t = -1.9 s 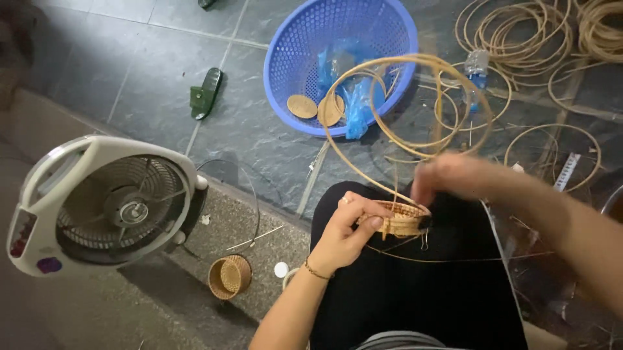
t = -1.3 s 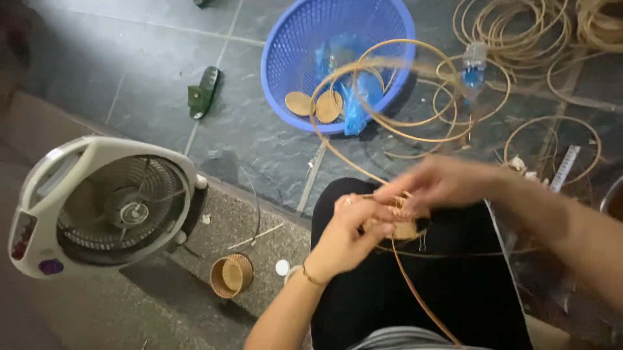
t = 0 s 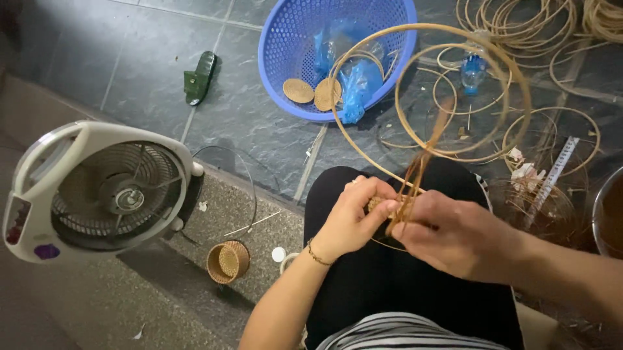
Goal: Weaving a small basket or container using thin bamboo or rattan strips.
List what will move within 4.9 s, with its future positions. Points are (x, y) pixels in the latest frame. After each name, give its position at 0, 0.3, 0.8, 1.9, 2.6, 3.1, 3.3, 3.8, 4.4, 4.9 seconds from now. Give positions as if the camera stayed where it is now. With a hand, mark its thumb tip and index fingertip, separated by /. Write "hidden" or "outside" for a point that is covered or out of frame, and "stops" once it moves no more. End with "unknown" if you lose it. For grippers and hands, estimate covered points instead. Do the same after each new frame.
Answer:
small oval woven rattan basket: (389, 207) (413, 211) (408, 216) (404, 211) (401, 202) (409, 212) (411, 210) (405, 208) (388, 203) (421, 224)
thick looped rattan cane: (428, 95) (419, 77) (435, 83) (448, 86) (442, 88) (457, 79) (467, 89) (441, 81) (519, 83) (427, 84)
thin rattan weaving strip: (421, 165) (406, 205) (413, 172) (422, 179) (422, 173) (393, 264) (431, 158) (455, 218) (462, 253) (439, 178)
black binder clip: (431, 224) (433, 217) (432, 226) (426, 229) (427, 228) (429, 227) (431, 225) (425, 224) (415, 238) (430, 227)
left hand: (394, 206)/(393, 200) (390, 209)/(395, 204) (387, 217)/(397, 211) (392, 225)/(397, 220) (393, 203)/(397, 197) (395, 219)/(403, 219) (394, 220)/(405, 218) (400, 226)/(402, 219) (397, 243)/(403, 232) (405, 217)/(409, 214)
right hand: (409, 238)/(401, 224) (415, 180)/(406, 191) (443, 124)/(437, 140) (464, 120)/(449, 119) (411, 236)/(405, 225) (411, 187)/(402, 184) (419, 178)/(408, 177) (451, 171)/(435, 179) (426, 178)/(422, 173) (455, 202)/(457, 192)

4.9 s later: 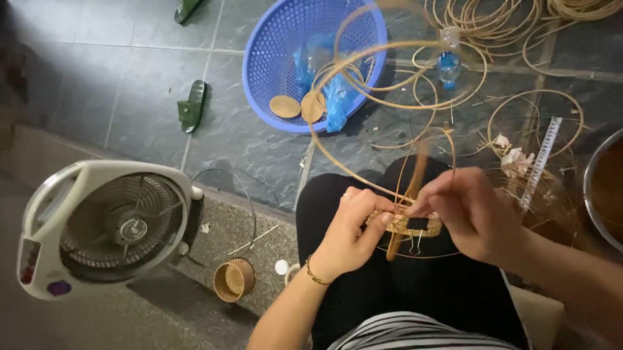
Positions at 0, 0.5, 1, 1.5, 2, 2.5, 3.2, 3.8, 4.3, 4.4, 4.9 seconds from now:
small oval woven rattan basket: (407, 223) (401, 214) (408, 225) (418, 218) (391, 218) (406, 211) (425, 207) (422, 236) (411, 232) (419, 239) (442, 232)
thick looped rattan cane: (394, 87) (398, 86) (419, 96) (425, 94) (439, 115) (481, 121) (486, 91) (445, 100) (479, 111) (469, 104) (450, 100)
thin rattan weaving strip: (417, 175) (419, 226) (409, 204) (427, 177) (407, 299) (428, 303) (428, 258) (434, 262) (430, 197) (423, 197) (480, 282)
black binder clip: (417, 225) (418, 230) (420, 235) (430, 224) (419, 262) (431, 264) (437, 232) (441, 207) (451, 198) stops
left hand: (391, 218)/(394, 213) (394, 217)/(397, 213) (392, 228)/(401, 224) (398, 225)/(405, 223) (399, 264)/(404, 260) (425, 271)/(421, 245) (389, 194)/(385, 205) (390, 212)/(381, 212) (440, 335)/(416, 319) (458, 312)/(440, 263) (445, 257)/(433, 202)
right hand: (435, 198)/(435, 187) (423, 246)/(409, 230) (434, 125)/(433, 141) (435, 152)/(430, 168) (410, 237)/(407, 235) (414, 218)/(417, 221) (444, 179)/(435, 174) (451, 212)/(437, 201) (454, 211)/(451, 194) (453, 213)/(449, 195) (466, 214)/(452, 194)

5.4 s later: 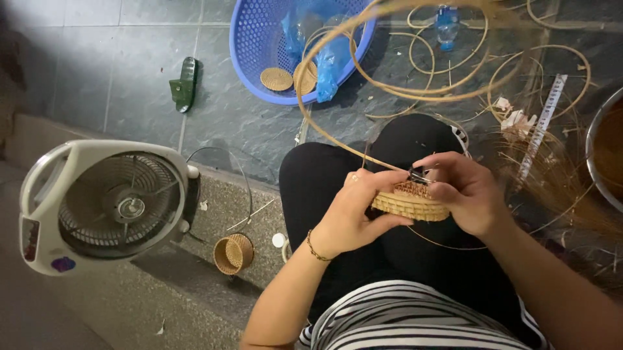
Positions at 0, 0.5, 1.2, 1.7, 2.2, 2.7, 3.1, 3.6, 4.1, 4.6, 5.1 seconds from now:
small oval woven rattan basket: (409, 202) (398, 199) (395, 200) (393, 195) (393, 196) (409, 205) (404, 206) (426, 223) (422, 221) (430, 224) (426, 228)
thick looped rattan cane: (409, 58) (401, 66) (406, 67) (416, 62) (418, 61) (414, 83) (434, 85) (446, 93) (467, 95) (484, 105) (451, 107)
thin rattan weaving strip: (443, 246) (441, 242) (434, 241) (443, 246) (442, 246) (438, 259) (418, 246) (418, 186) (431, 172) (446, 166) (442, 150)
black binder clip: (419, 176) (405, 175) (402, 177) (418, 185) (422, 193) (449, 204) (444, 206) (437, 209) (442, 214) (447, 218) hidden
left hand: (408, 225)/(403, 176) (390, 221)/(391, 192) (385, 217)/(391, 192) (375, 208)/(379, 184) (383, 205)/(384, 180) (405, 231)/(409, 201) (349, 189)/(354, 180) (402, 214)/(403, 213) (406, 218)/(410, 214) (416, 210)/(422, 210) (420, 216)/(430, 216)
right hand: (432, 187)/(421, 167) (412, 190)/(402, 167) (405, 192)/(396, 168) (422, 169)/(409, 178) (421, 165)/(404, 188) (426, 229)/(414, 198) (440, 230)/(422, 205) (418, 167)/(414, 168) (439, 225)/(427, 220) (441, 194)/(426, 188) (487, 158)/(487, 156)

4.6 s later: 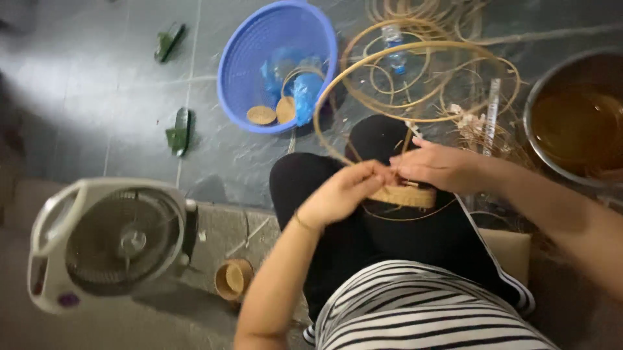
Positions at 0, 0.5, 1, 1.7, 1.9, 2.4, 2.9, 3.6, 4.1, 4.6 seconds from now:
small oval woven rattan basket: (401, 195) (396, 195) (400, 193) (393, 186) (396, 189) (404, 194) (412, 190) (418, 184) (388, 189) (393, 181)
thick looped rattan cane: (417, 86) (390, 88) (401, 84) (399, 76) (400, 79) (407, 82) (417, 78) (407, 72) (398, 81) (384, 75)
thin rattan weaving strip: (406, 146) (407, 140) (404, 162) (398, 159) (418, 164) (453, 162) (449, 158) (460, 153) (403, 156) (401, 151)
left hand: (384, 182)/(391, 182) (388, 184)/(397, 184) (383, 182)/(390, 182) (388, 180)/(387, 178) (379, 171)/(386, 163) (364, 164)/(388, 173) (404, 186)/(402, 189) (395, 177)/(402, 185) (373, 176)/(379, 177) (374, 176)/(375, 177)
right hand: (406, 169)/(396, 169) (442, 138)/(444, 139) (427, 165)/(426, 152) (410, 202)/(404, 174) (420, 204)/(413, 180) (433, 204)/(432, 179) (430, 202)/(424, 177) (448, 187)/(444, 165) (394, 204)/(387, 175) (407, 183)/(397, 174)

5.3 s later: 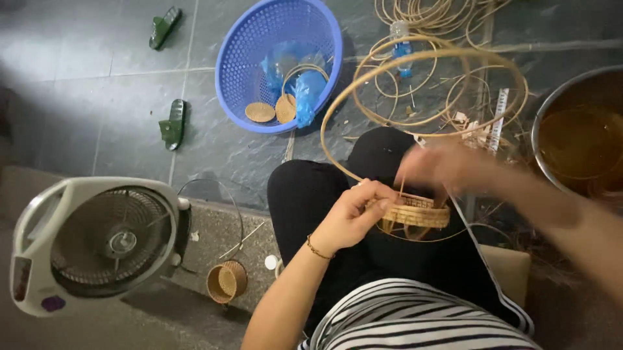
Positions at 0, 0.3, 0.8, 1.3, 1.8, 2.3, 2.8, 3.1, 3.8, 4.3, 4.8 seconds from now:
small oval woven rattan basket: (415, 212) (413, 211) (411, 217) (382, 202) (383, 190) (389, 190) (389, 191) (387, 201) (388, 192) stops
thick looped rattan cane: (424, 95) (416, 97) (413, 96) (438, 75) (394, 72) (397, 72) (394, 77) (392, 86) stops
thin rattan weaving strip: (402, 187) (403, 183) (436, 277) (365, 252) (394, 166) (388, 174) (410, 228) (378, 250) (377, 165) (383, 175) (386, 164)
left hand: (387, 203)/(394, 202) (386, 204)/(394, 202) (390, 214)/(395, 209) (374, 209)/(379, 205) (373, 183)/(380, 180) (369, 194)/(375, 190) (365, 196)/(374, 189) (368, 202)/(371, 199) (366, 188)/(370, 182) (367, 190)/(371, 185) (365, 197)/(373, 190)
right hand: (417, 174)/(400, 171) (404, 176)/(397, 189) (418, 195)/(399, 198) (438, 131)/(425, 131) (407, 189)/(406, 181) (389, 153)/(384, 164) (384, 166)/(378, 173) (389, 190)/(375, 188) (407, 149)/(395, 141) (395, 178)/(395, 178) (390, 156)/(385, 167)

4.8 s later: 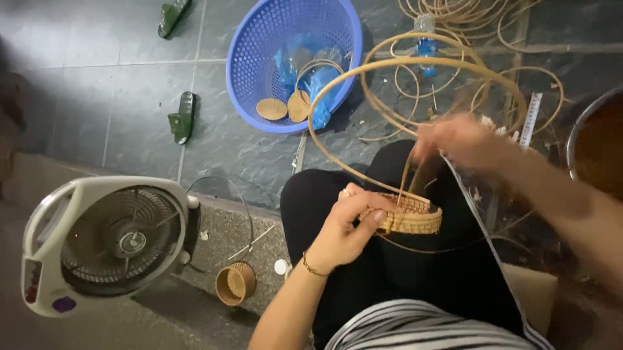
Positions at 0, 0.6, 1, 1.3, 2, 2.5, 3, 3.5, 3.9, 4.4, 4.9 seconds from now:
thick looped rattan cane: (419, 97) (408, 91) (409, 96) (379, 84) (406, 86) (386, 91) (394, 82) (401, 99) (388, 105) (387, 93) (382, 94)
thin rattan weaving strip: (407, 175) (387, 256) (407, 171) (388, 175) (402, 187) (411, 169) (411, 182) (371, 270) (393, 180) (399, 191) (406, 164)
left hand: (383, 215)/(393, 209) (383, 225)/(386, 220) (378, 220)/(384, 217) (382, 202)/(389, 198) (383, 205)/(392, 204) (379, 211)/(389, 207) (379, 219)/(380, 214) (379, 219)/(383, 212) (379, 205)/(389, 200) (380, 208)/(388, 205) (372, 206)/(384, 203)
right hand: (412, 167)/(405, 177) (401, 221)/(392, 220) (442, 116)/(443, 127) (424, 174)/(418, 166) (415, 197)/(407, 198) (417, 131)/(419, 151) (419, 200)/(398, 197) (411, 202)/(395, 196) (418, 168)/(410, 159) (405, 187)/(405, 195) (411, 138)/(409, 157)

